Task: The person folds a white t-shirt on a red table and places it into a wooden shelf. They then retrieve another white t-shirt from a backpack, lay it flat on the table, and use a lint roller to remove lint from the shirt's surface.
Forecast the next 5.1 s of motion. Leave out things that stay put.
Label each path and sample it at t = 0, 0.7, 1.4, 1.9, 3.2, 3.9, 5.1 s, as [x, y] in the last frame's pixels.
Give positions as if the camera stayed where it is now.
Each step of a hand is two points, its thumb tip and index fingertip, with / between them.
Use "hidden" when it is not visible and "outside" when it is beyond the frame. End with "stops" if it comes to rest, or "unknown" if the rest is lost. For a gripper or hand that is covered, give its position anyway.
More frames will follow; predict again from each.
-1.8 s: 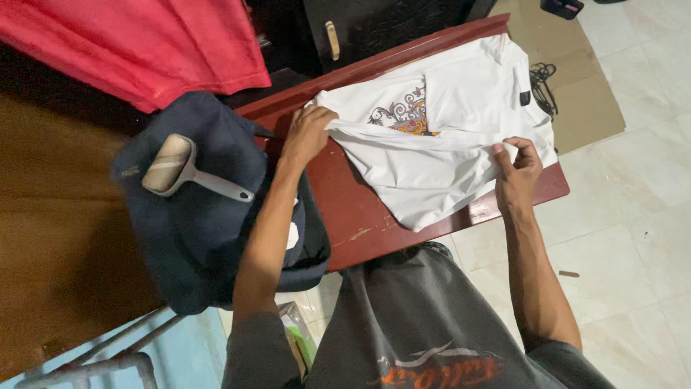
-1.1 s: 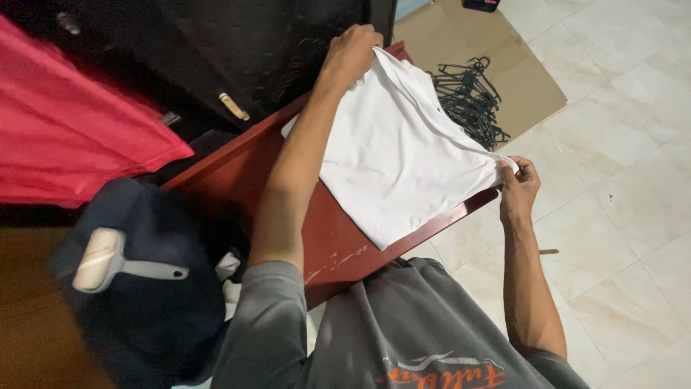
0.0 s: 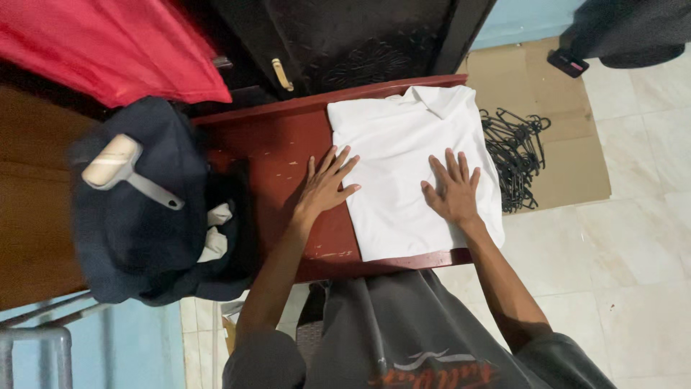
white t-shirt with ornate graphic: [416, 173] [407, 170] [403, 172] [405, 141] [385, 142] [358, 149] [397, 167]
left hand: [358, 189]/[355, 160] [353, 234]/[369, 215] [346, 238]/[358, 216] [351, 123]/[348, 124] [372, 214]/[355, 175] [312, 210]/[326, 190] [366, 140]/[362, 147]
right hand: [425, 185]/[433, 160] [489, 212]/[478, 193] [473, 232]/[455, 210] [469, 140]/[467, 144] [419, 161]/[421, 128] [375, 217]/[360, 197] [440, 177]/[436, 187]

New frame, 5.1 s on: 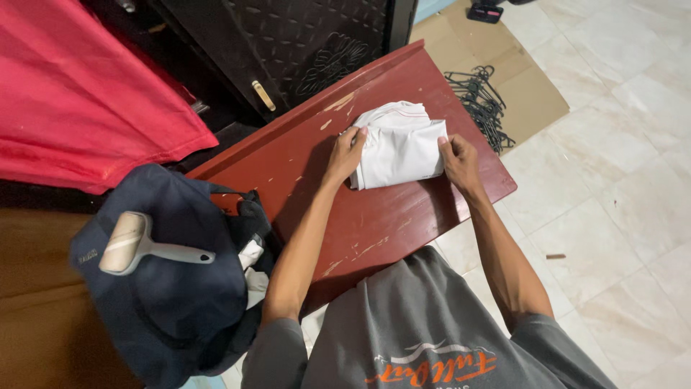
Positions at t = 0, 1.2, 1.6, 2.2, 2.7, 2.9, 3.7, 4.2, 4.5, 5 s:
white t-shirt with ornate graphic: [399, 146] [365, 150] [338, 190] [303, 226] [301, 231] [301, 236] [215, 255] [80, 315] [71, 317] [76, 299]
left hand: [364, 131]/[361, 140] [355, 169]/[340, 144] [321, 205]/[309, 184] [287, 243]/[270, 223] [293, 255]/[263, 240] [292, 260]/[263, 248] [199, 280]/[166, 260] [57, 350]/[9, 331] [51, 350]/[9, 330] [68, 332]/[29, 315]
right hand: [441, 140]/[440, 150] [385, 159]/[390, 134] [354, 203]/[360, 183] [322, 230]/[322, 214] [319, 227]/[312, 212] [319, 229]/[310, 215] [242, 240]/[231, 221] [119, 291]/[105, 270] [103, 296]/[88, 275] [105, 299]/[88, 275]

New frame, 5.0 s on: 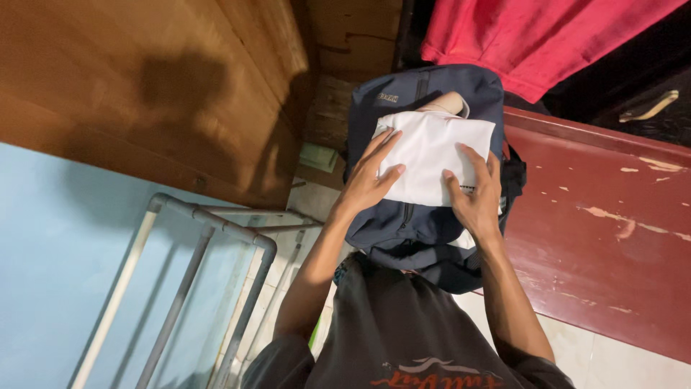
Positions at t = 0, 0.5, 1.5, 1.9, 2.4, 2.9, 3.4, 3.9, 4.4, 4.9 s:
white t-shirt with ornate graphic: [434, 156] [426, 144] outside outside outside outside outside outside outside outside
left hand: [400, 168]/[397, 133] [394, 154]/[394, 118] outside outside outside outside outside outside outside outside
right hand: [447, 175]/[460, 149] [450, 158]/[462, 131] outside outside outside outside outside outside outside outside

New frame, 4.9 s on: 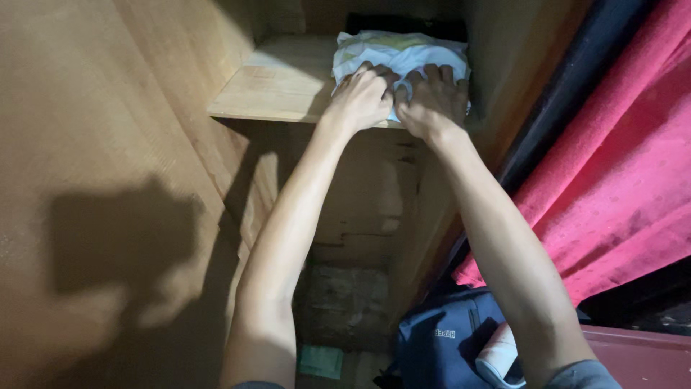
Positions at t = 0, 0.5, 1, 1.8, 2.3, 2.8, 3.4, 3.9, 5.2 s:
white t-shirt with ornate graphic: [399, 80] [398, 81] [390, 82] [363, 94] hidden hidden hidden hidden hidden
lint roller with grey handle: [501, 357] [501, 357] [501, 357] [501, 357] [501, 357] [501, 357] [501, 357] outside outside
left hand: [381, 95]/[395, 80] [392, 102]/[400, 73] [385, 100]/[378, 77] [419, 155]/[402, 114] outside/[499, 333] outside outside outside outside
right hand: [403, 90]/[414, 79] [405, 97]/[413, 81] [403, 118]/[411, 81] [480, 280]/[481, 246] outside/[607, 363] outside outside outside outside

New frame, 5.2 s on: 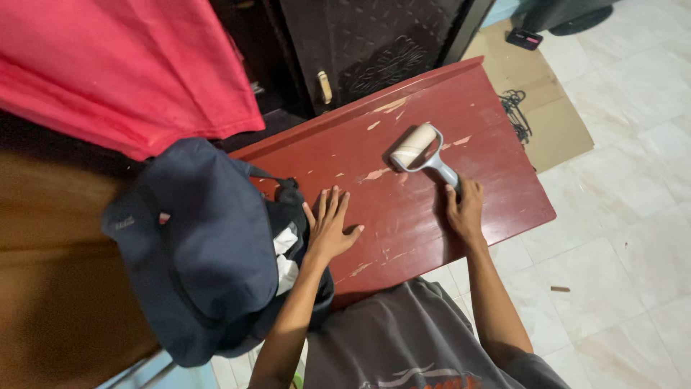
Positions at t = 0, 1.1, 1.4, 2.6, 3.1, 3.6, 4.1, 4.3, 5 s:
lint roller with grey handle: [426, 157] [428, 136] [428, 136] [428, 136] [428, 136] [428, 136] [428, 136] [428, 136] [498, 85]
white t-shirt with grey lettering: [285, 259] [285, 259] [264, 292] [345, 215] [341, 218] [380, 206] [417, 151] [404, 161] [407, 163]
left hand: [361, 230]/[345, 192] [247, 284]/[221, 261] [222, 262]/[206, 248] [235, 257]/[213, 244] [289, 262]/[272, 236] [349, 254]/[334, 207] [382, 165]/[383, 134] [388, 156]/[386, 118] [379, 205]/[374, 182]
right hand: [450, 186]/[456, 173] [332, 241]/[336, 222] [305, 267]/[306, 242] [401, 173]/[407, 157] [360, 241]/[349, 229] [437, 172]/[438, 169] [504, 95]/[504, 88] [471, 140]/[473, 124] [514, 110]/[523, 87]

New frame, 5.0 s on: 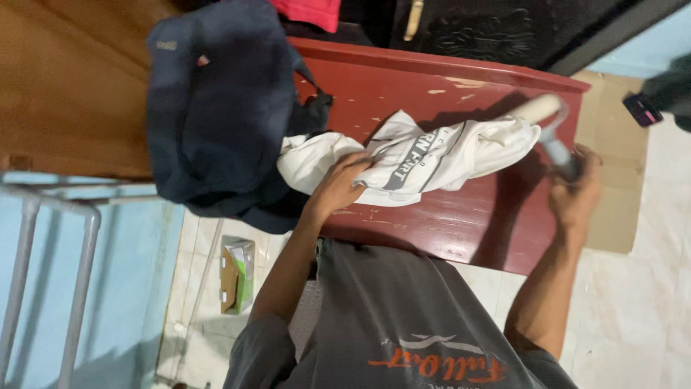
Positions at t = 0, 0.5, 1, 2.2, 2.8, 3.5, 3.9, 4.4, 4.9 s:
lint roller with grey handle: [546, 130] [525, 89] [333, 116] [160, 91] stops
white t-shirt with grey lettering: [410, 160] [385, 169] [377, 192] [353, 177] [343, 175] [365, 173] [406, 173] [409, 183] [386, 192]
left hand: [362, 184]/[370, 161] [340, 195]/[318, 148] [250, 216]/[207, 189] [255, 189]/[236, 156] [312, 176]/[316, 165] [360, 154]/[358, 153] [325, 162]/[342, 144] [341, 198]/[330, 160] [322, 174]/[322, 166]
right hand: [551, 166]/[574, 148] [536, 132]/[553, 115] [383, 136]/[388, 115] [350, 150]/[366, 127] [417, 184]/[423, 177] [403, 187]/[407, 173] [590, 182]/[585, 174] [417, 210]/[448, 183] [469, 202]/[474, 179]

